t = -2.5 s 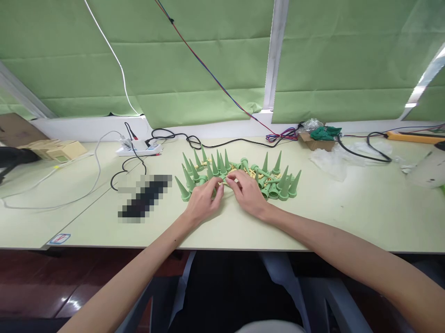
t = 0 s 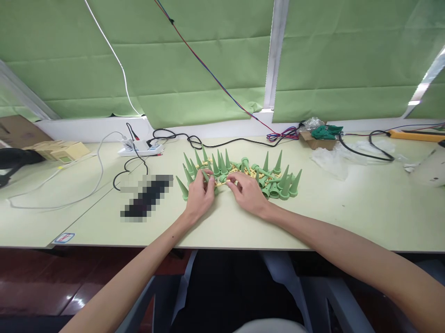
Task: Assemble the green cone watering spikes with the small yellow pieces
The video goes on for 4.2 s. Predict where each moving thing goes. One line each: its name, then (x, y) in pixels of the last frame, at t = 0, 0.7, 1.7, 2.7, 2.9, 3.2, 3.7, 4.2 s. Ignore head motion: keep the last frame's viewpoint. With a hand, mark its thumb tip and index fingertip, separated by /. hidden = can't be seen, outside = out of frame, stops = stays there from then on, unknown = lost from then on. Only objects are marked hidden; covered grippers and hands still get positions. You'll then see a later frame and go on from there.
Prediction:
left hand: (215, 178)/(213, 176) (216, 180)/(215, 178) (219, 183)/(218, 180) (219, 183)/(218, 180) (219, 183)/(218, 181) (220, 184)/(219, 182) (219, 184)/(219, 183) (221, 187)/(221, 185)
right hand: (229, 182)/(225, 183) (229, 182)/(226, 184) (224, 186)/(226, 191) (224, 188)/(227, 194) (223, 191)/(223, 188) (224, 190)/(225, 193) (224, 190)/(226, 194) (226, 189)/(229, 194)

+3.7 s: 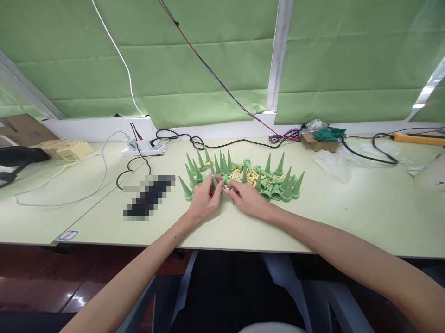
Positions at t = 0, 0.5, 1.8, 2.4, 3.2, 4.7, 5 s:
green cone watering spike: (216, 183) (217, 185) (221, 190) (220, 190) (223, 193) (183, 143) (178, 162)
small yellow piece: (226, 189) (227, 189) (230, 186) (230, 185) (231, 189) (192, 141) hidden
left hand: (221, 185)/(221, 183) (223, 187)/(223, 185) (226, 189)/(227, 190) (225, 189)/(227, 189) (227, 192)/(230, 192) (191, 141)/(189, 142) (184, 162)/(181, 163)
right hand: (226, 191)/(228, 195) (228, 189)/(231, 195) (231, 183)/(231, 190) (231, 182)/(230, 185) (232, 181)/(240, 193) (232, 179)/(237, 196) (230, 181)/(235, 198)

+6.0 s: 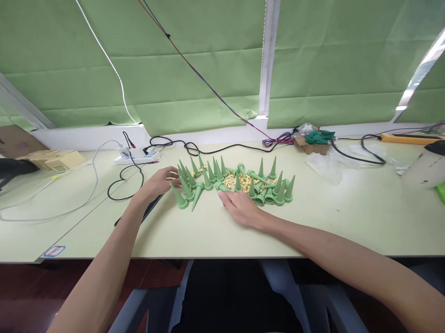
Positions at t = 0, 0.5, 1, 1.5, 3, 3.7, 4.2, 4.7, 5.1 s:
green cone watering spike: (220, 186) (220, 186) (225, 193) (211, 187) (212, 185) (210, 183) (207, 196) stops
left hand: (183, 183)/(183, 176) (216, 183)/(222, 184) (215, 192)/(222, 194) (218, 185)/(214, 184) (217, 191)/(215, 187) (216, 189)/(214, 184) (216, 191)/(215, 191) (216, 190)/(214, 203) (214, 189)/(212, 199)
right hand: (220, 193)/(228, 208) (222, 201)/(225, 208) (219, 208)/(224, 212) (220, 204)/(220, 205) (225, 199)/(218, 190) (222, 203)/(219, 196) (221, 204)/(219, 200) (220, 194)/(218, 190) (220, 194)/(214, 189)

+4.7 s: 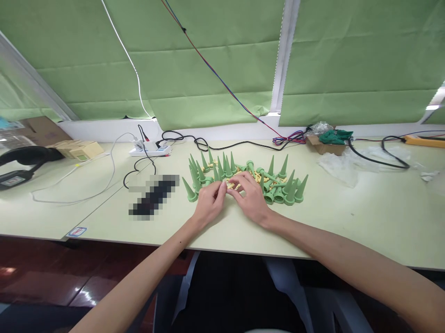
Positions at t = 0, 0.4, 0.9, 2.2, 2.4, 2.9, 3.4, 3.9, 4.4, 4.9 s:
left hand: (225, 185)/(222, 197) (223, 183)/(221, 193) (217, 180)/(217, 190) (224, 182)/(221, 188) (224, 181)/(220, 188) (226, 184)/(222, 188) (223, 181)/(219, 188) (227, 184)/(223, 188) (223, 182)/(225, 187) (221, 180)/(222, 195)
right hand: (229, 189)/(227, 184) (229, 188)/(224, 183) (229, 188)/(226, 190) (231, 190)/(228, 191) (231, 189)/(227, 191) (231, 187)/(231, 193) (227, 192)/(227, 188) (232, 189)/(233, 195) (231, 186)/(234, 196) (233, 182)/(235, 190)

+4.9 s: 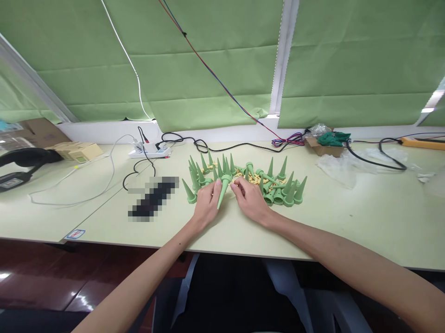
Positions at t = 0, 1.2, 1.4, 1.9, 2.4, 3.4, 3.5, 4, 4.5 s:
green cone watering spike: (224, 189) (225, 183) (226, 183) (228, 180) (228, 191) (227, 186) (226, 187) (227, 184) (229, 180)
left hand: (220, 181)/(222, 197) (220, 181)/(221, 201) (223, 183)/(221, 200) (226, 186)/(230, 188) (225, 182)/(222, 198) (219, 181)/(222, 197) (219, 181)/(222, 199) (224, 185)/(223, 199) (227, 188)/(230, 180)

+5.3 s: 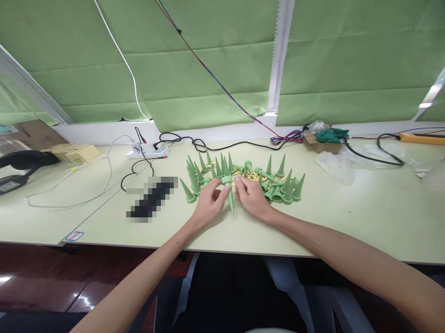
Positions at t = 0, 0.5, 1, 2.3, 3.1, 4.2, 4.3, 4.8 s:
green cone watering spike: (229, 190) (229, 179) (220, 190) (222, 189) (229, 189) (229, 187) stops
left hand: (230, 187)/(225, 193) (221, 182)/(225, 188) (218, 179)/(226, 196) (220, 180)/(216, 204) (219, 180)/(223, 187) (226, 185)/(228, 196) (227, 187)/(230, 194) (231, 192)/(235, 184)
right hand: (236, 178)/(239, 194) (239, 175)/(239, 189) (230, 184)/(232, 195) (231, 185)/(235, 196) (235, 177)/(238, 192) (233, 181)/(240, 195) stops

